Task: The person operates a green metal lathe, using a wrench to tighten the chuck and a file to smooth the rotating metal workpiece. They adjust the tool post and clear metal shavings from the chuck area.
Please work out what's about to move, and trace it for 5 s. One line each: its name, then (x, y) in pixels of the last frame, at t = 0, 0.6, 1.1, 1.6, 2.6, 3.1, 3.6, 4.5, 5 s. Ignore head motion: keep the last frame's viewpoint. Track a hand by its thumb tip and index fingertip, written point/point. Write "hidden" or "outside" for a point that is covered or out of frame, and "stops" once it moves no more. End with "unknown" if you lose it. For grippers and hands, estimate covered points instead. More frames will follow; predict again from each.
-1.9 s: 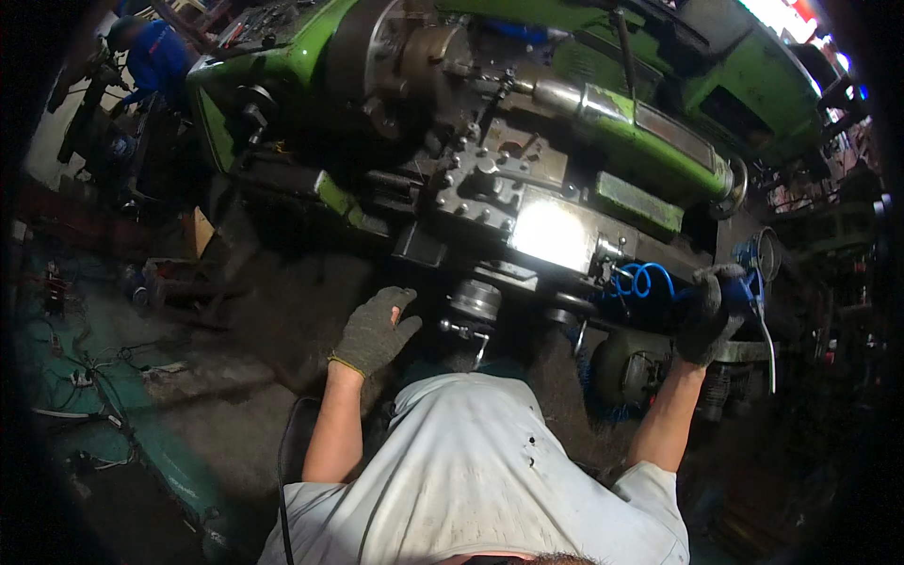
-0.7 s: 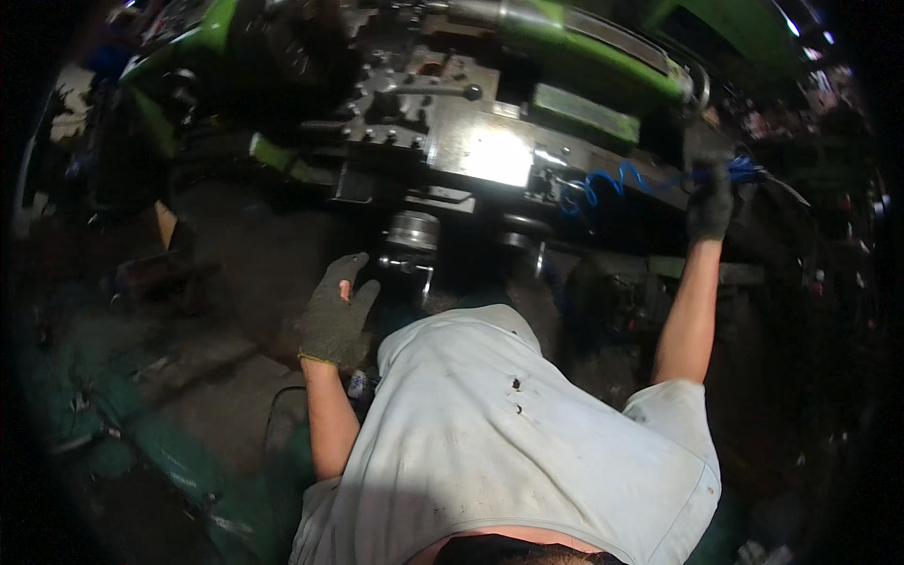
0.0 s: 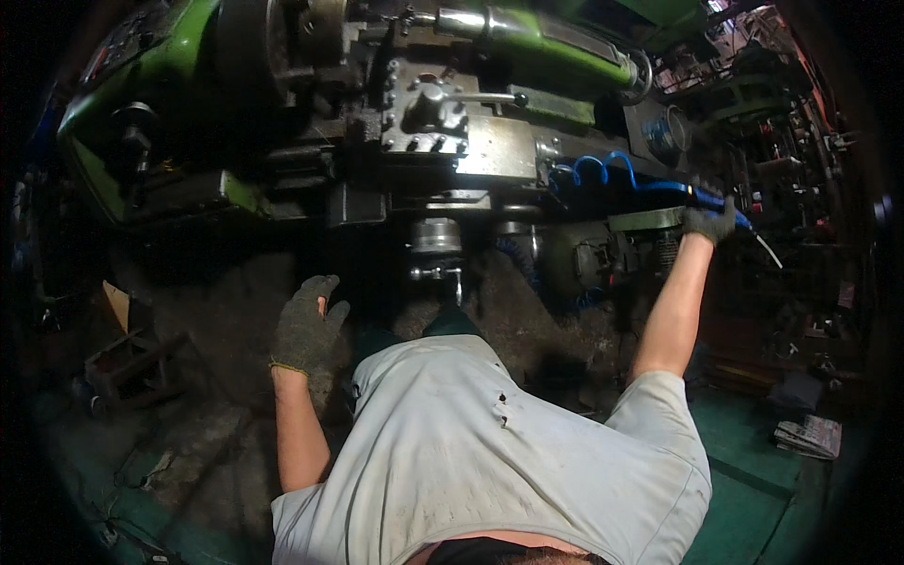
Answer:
blue air blow gun with coiled hose: (727, 212) (688, 267) (699, 262) (722, 275) (551, 32) (494, 75) (483, 78) (499, 85) (502, 86)
left hand: (343, 307)/(332, 281) (551, 234)/(538, 225) (568, 176)/(567, 179) (580, 257)/(565, 256) (317, 369)/(325, 357) (196, 386)/(192, 391) (348, 385)/(350, 371) (159, 274)/(151, 267) (277, 220)/(272, 231)
right hand: (729, 195)/(720, 187) (696, 264)/(686, 257) (699, 269)/(685, 265) (719, 263)/(726, 259) (523, 43)/(548, 29) (474, 97)/(497, 82) (469, 107)/(490, 86) (464, 113)/(502, 93) (475, 115)/(506, 91)

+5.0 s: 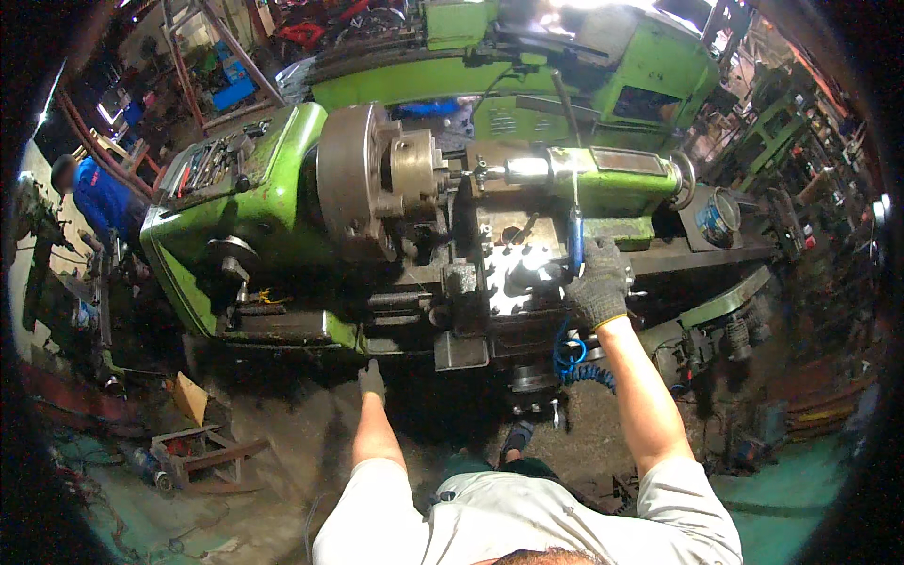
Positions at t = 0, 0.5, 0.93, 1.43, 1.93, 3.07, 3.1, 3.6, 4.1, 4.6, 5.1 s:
blue air blow gun with coiled hose: (576, 240) (565, 242) (565, 242) (565, 242) (565, 242) (639, 231) (654, 233) (539, 175) (510, 176) stops
left hand: (371, 358)/(366, 366) (388, 386)/(376, 382) (385, 372)/(379, 373) (376, 355)/(362, 363) (364, 354)/(350, 362) (401, 379)/(386, 380) (400, 381)/(386, 381) (398, 407)/(387, 406) (404, 423)/(393, 427) (404, 418)/(389, 420) (405, 414)/(389, 418)
right hand: (557, 270)/(579, 243) (614, 337)/(627, 314) (612, 474)/(617, 472) (596, 421)/(603, 417) (604, 448)/(611, 445) (609, 250)/(617, 211) (629, 247)/(629, 209) (533, 177)/(523, 188) (492, 180)/(491, 189) (493, 174)/(493, 190) (492, 174)/(497, 195)

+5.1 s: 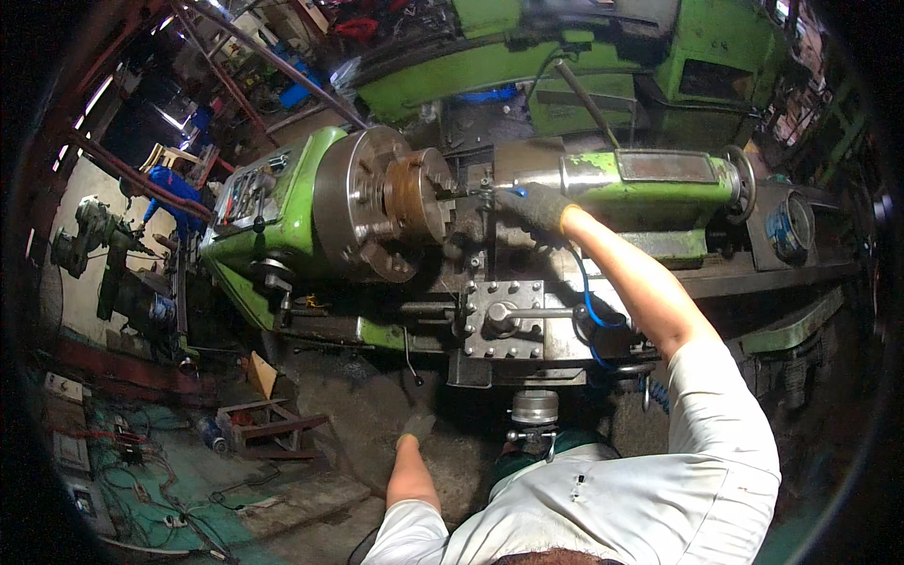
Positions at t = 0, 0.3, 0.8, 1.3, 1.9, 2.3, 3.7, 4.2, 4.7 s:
blue air blow gun with coiled hose: (518, 194) (519, 190) (519, 189) (499, 234) (513, 229) (521, 181) (533, 183) (503, 228) (504, 233)
left hand: (435, 413)/(424, 413) (427, 416)/(422, 420) (433, 420)/(426, 421) (432, 419)/(424, 421) (443, 422)/(436, 423) (439, 421)/(433, 424) (435, 425)/(428, 426) (438, 422)/(431, 423) (442, 430)/(434, 430)
right hand: (495, 196)/(512, 213) (495, 193)/(511, 214) (494, 201)/(507, 205) (514, 244)/(511, 227) (509, 250)/(503, 204) (503, 204)/(511, 207) (497, 176)/(501, 196) (506, 236)/(506, 219) (507, 243)/(509, 225)

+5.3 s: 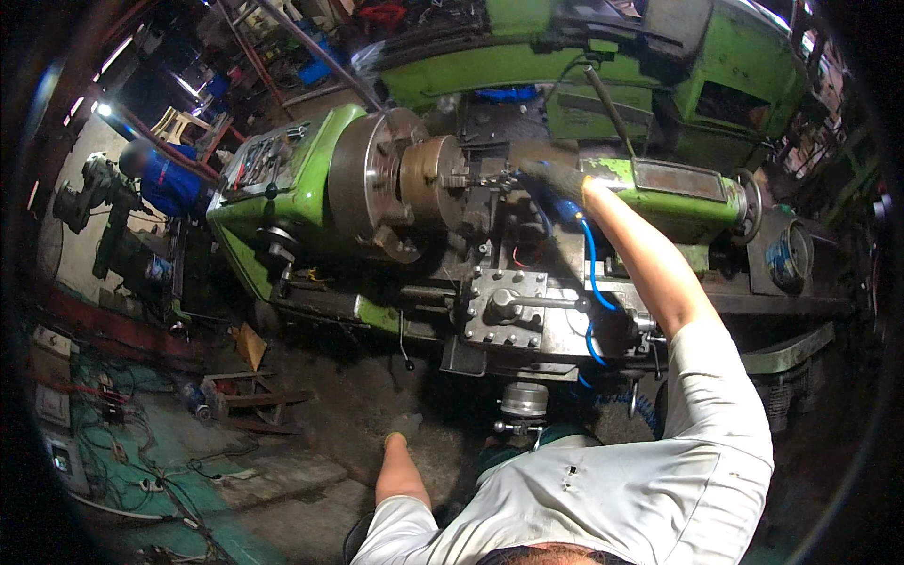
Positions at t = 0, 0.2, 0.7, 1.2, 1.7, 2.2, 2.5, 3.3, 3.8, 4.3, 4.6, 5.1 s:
blue air blow gun with coiled hose: (551, 186) (552, 179) (549, 180) (518, 195) (509, 229) (509, 232) (510, 232) (508, 219) (513, 224) (589, 197) (537, 283) (539, 287)
left hand: (425, 416)/(414, 418) (424, 411)/(415, 412) (425, 413)/(416, 415) (428, 414)/(412, 415) (424, 414)/(412, 413) (423, 417)/(415, 414) (425, 411)/(415, 415) (423, 415)/(414, 416) (424, 414)/(410, 416) (423, 398)/(415, 399) (423, 366)/(413, 367) (414, 351)/(403, 354)
right hand: (520, 171)/(521, 183) (526, 165)/(525, 183) (520, 170)/(526, 187) (508, 207)/(510, 189) (520, 236)/(506, 200) (517, 244)/(502, 198) (521, 239)/(508, 199) (506, 225)/(503, 193) (514, 232)/(511, 202) (566, 214)/(580, 179) (555, 309)/(583, 239) (534, 236)/(543, 232)

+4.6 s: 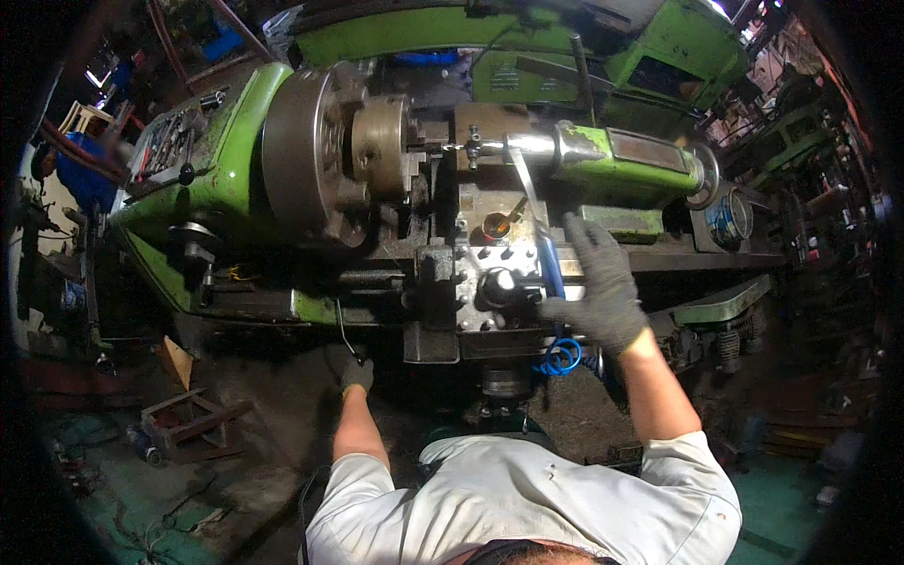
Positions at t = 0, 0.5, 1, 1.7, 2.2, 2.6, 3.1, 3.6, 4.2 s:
small yellow oil brush: (508, 218) (491, 217) (488, 208) (474, 140) (459, 139) (460, 144) (466, 128) (461, 128) (457, 120)
bent metal lathe control lever with black knob: (342, 329) (338, 331) (338, 332) (328, 311) (328, 322) stops
left hand: (368, 361)/(357, 363) (355, 345)/(341, 350) (354, 354)/(340, 346) (321, 323)/(322, 317) (407, 294)/(395, 276) (524, 272)/(516, 251) (525, 272)/(515, 256) (523, 275)/(510, 260) (514, 270)/(503, 260)
right hand: (557, 287)/(580, 210) (498, 206)/(505, 201) (498, 206)/(506, 197) (494, 140)/(494, 135) (480, 122)/(482, 113) (478, 154)/(478, 140) (486, 109)/(483, 107) (490, 115)/(475, 114) (472, 109)/(467, 108)

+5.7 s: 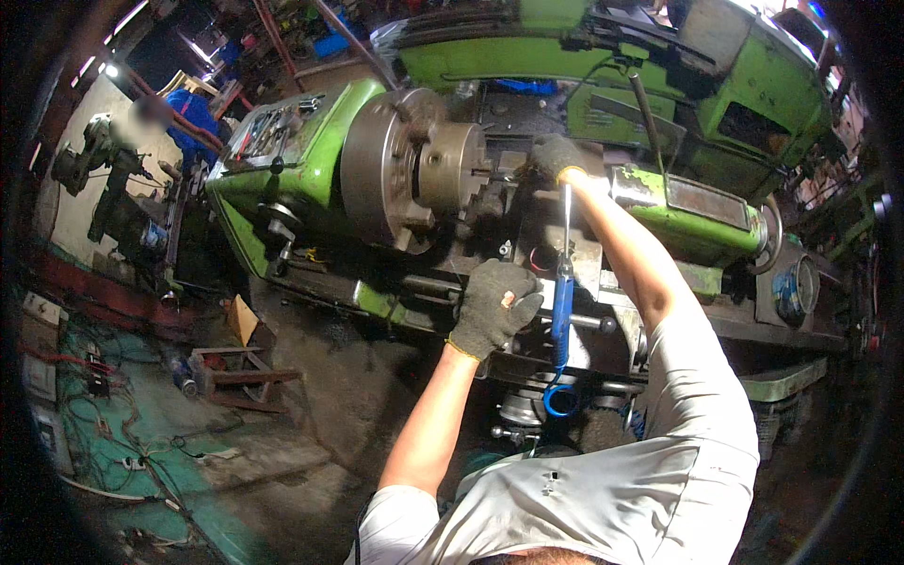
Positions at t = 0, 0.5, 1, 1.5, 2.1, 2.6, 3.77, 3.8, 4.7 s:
small yellow oil brush: (523, 169) (515, 170) (525, 178) (543, 219) (538, 261) (545, 259) hidden hidden hidden
left hand: (538, 299)/(530, 292) (535, 296)/(523, 298) (523, 292)/(521, 283) (438, 413)/(434, 401) (425, 432)/(421, 420) (433, 400)/(431, 390) (413, 449)/(409, 445) (411, 448)/(407, 444) (389, 427)/(390, 424)
right hand: (529, 151)/(532, 145) (529, 165)/(528, 154) (548, 176)/(548, 165) (568, 206)/(571, 194) (565, 247)/(570, 237) (613, 252)/(613, 242) (587, 262)/(587, 255) (587, 264)/(587, 255) (609, 269)/(619, 266)

